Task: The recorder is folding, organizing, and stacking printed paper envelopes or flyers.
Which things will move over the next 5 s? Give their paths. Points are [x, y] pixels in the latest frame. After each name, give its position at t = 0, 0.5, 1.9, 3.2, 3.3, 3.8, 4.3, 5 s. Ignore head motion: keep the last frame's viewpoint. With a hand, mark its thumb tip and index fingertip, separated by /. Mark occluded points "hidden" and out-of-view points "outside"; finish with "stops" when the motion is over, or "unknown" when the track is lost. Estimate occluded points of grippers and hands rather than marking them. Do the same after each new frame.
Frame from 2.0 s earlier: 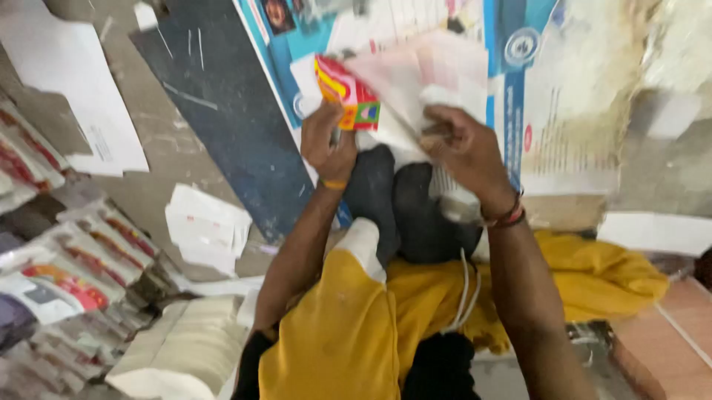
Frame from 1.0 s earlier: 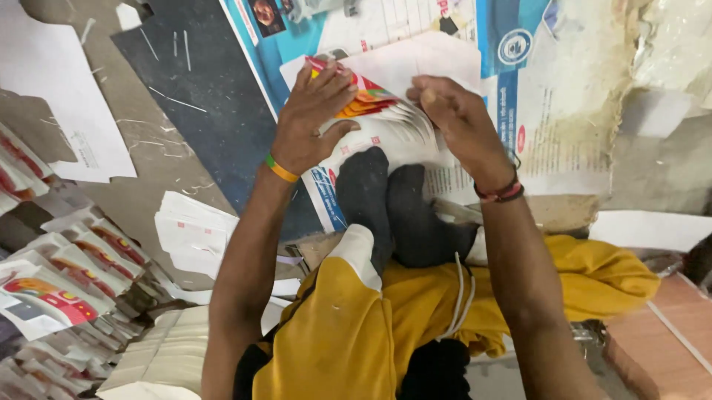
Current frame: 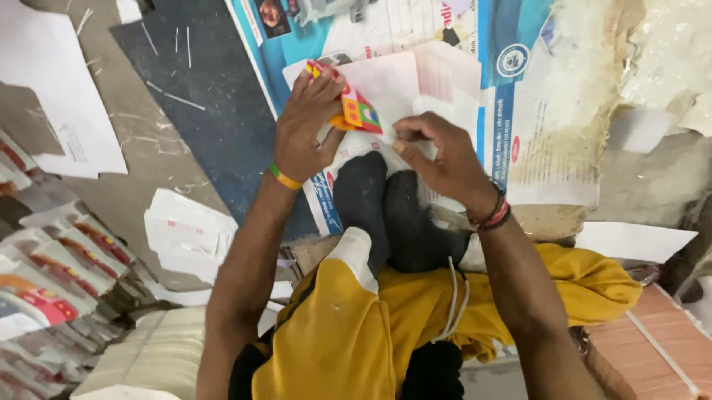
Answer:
stack of printed paper envelopes: [395, 106] [386, 112] [384, 118] [394, 110] stops
left hand: [341, 123]/[338, 111] [333, 126]/[339, 117] [330, 123]/[326, 111] [337, 116]/[325, 111] [337, 119]/[327, 115] [341, 123]/[341, 104] [343, 109]/[356, 87] [320, 135]/[329, 116]
right hand: [397, 148]/[399, 129] [414, 110]/[428, 98] [408, 149]/[428, 112] [410, 138]/[415, 123] [412, 141]/[413, 124] [414, 136]/[419, 134] [446, 99]/[421, 95] [404, 148]/[408, 123]

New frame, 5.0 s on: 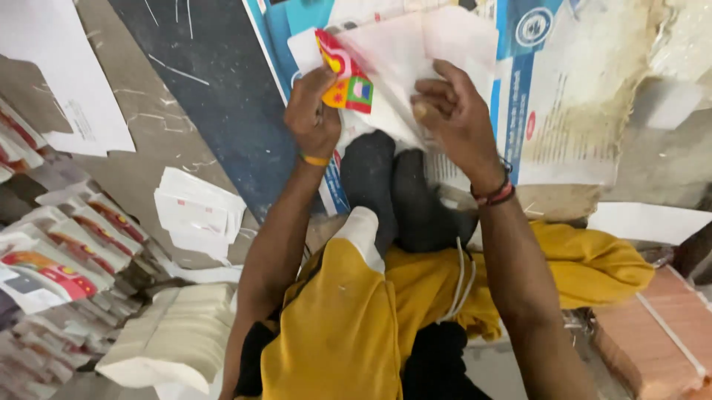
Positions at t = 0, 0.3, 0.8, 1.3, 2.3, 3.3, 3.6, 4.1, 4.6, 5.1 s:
left hand: [324, 105]/[333, 84] [327, 99]/[333, 82] [326, 73]/[323, 64] [355, 81]/[350, 37] [327, 78]/[325, 74] [319, 81]/[318, 72] [321, 65]/[317, 59] [331, 87]/[323, 82] [339, 81]/[338, 47] [320, 85]/[324, 72]
right hand: [411, 118]/[416, 92] [426, 115]/[427, 96] [412, 110]/[428, 82] [421, 80]/[417, 61] [420, 102]/[420, 88] [422, 77]/[425, 66] [406, 114]/[420, 73] [412, 115]/[418, 93] [414, 104]/[409, 87] [393, 120]/[410, 71]

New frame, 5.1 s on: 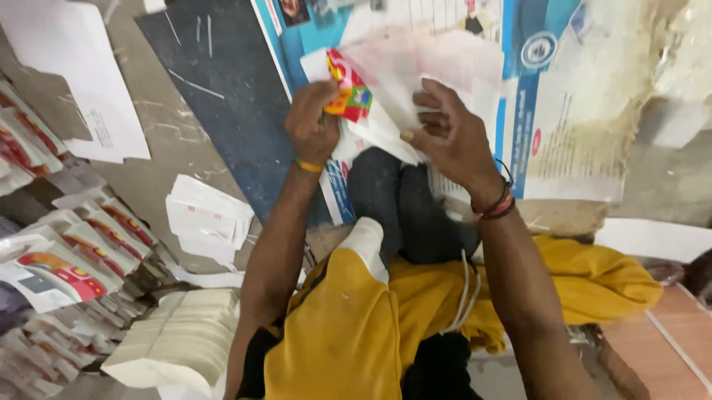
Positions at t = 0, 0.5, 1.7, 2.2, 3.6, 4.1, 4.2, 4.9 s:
stack of printed paper envelopes: [403, 94] [405, 104] [399, 106] [400, 113] [401, 117] [402, 108] stops
left hand: [330, 112]/[334, 100] [335, 119]/[331, 113] [327, 98]/[326, 88] [329, 109]/[329, 104] [327, 102]/[325, 103] [343, 104]/[333, 94] [366, 113]/[353, 98] [400, 160]/[414, 124]
right hand: [398, 145]/[415, 101] [406, 154]/[414, 119] [420, 107]/[424, 100] [398, 141]/[408, 117] [413, 133]/[425, 119] [385, 137]/[402, 118] [396, 125]/[407, 120] [439, 212]/[432, 202]

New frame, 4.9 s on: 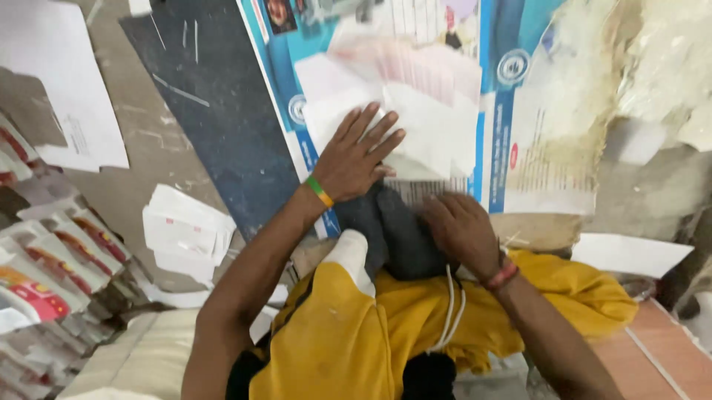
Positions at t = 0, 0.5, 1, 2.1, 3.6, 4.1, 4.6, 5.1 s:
stack of printed paper envelopes: [395, 111] [392, 115] [379, 121] [398, 110] [436, 175] [401, 168] [399, 182] [425, 169]
flat grey-brown creasing tool: hidden [398, 132] [414, 70] [521, 237] stops
left hand: [392, 166]/[407, 131] [393, 181]/[395, 101] [403, 167]/[389, 94] [387, 187]/[402, 149] [383, 204]/[415, 162] [363, 163]/[364, 140] [346, 154]/[361, 132] [429, 184]/[431, 187]
right hand: [430, 217]/[423, 207] [413, 137]/[397, 127] [431, 80]/[421, 62] [467, 161]/[497, 145] [537, 130]/[478, 136] [486, 174]/[434, 129] [476, 145]/[408, 135] [484, 137]/[459, 140]

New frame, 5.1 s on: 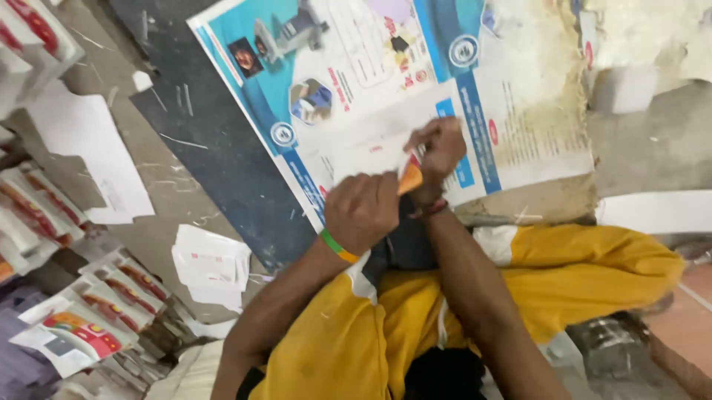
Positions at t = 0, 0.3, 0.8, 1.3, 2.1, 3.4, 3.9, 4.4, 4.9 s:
stack of printed paper envelopes: [389, 164] [376, 159] [342, 172] [349, 148] [408, 156] [378, 181] [349, 170] [395, 179] [390, 187]
left hand: [388, 177]/[388, 179] [361, 184]/[364, 171] [311, 168]/[311, 149] [333, 196]/[334, 182] [360, 199]/[371, 144] [314, 150]/[334, 133] [296, 168]/[287, 139] [374, 189]/[374, 177] [363, 199]/[373, 175]
right hand: [447, 123]/[426, 131] [451, 108]/[417, 121] [369, 171]/[376, 147] [391, 151]/[420, 89] [470, 109]/[432, 133] [419, 118]/[377, 138] [375, 192]/[363, 179] [437, 163]/[483, 109] [389, 171]/[393, 155]

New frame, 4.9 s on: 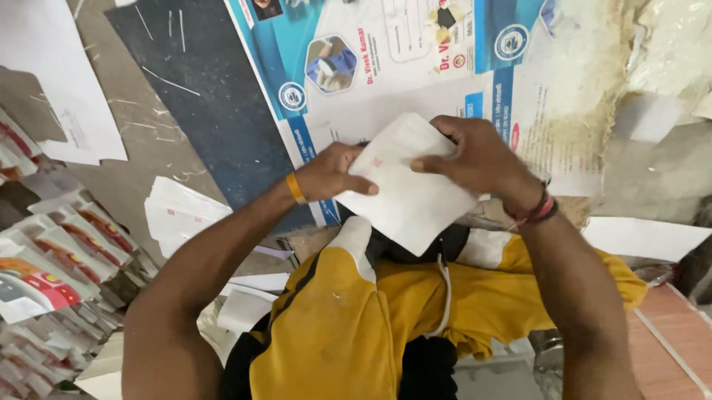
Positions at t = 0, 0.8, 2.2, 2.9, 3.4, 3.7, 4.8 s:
stack of printed paper envelopes: [409, 181] [434, 140] [451, 69] [445, 75] [458, 70] [458, 66] [471, 72]
left hand: [378, 189]/[389, 164] [389, 157]/[393, 126] [433, 139]/[476, 45] [434, 142]/[475, 51] [437, 133]/[477, 37] [443, 133]/[495, 39] [455, 118]/[495, 23]
right hand: [415, 166]/[419, 148] [455, 154]/[479, 118] [538, 54]/[537, 34] [510, 28]/[522, 46] [498, 69]/[511, 75] [505, 69]/[524, 95] [650, 127]/[672, 129]

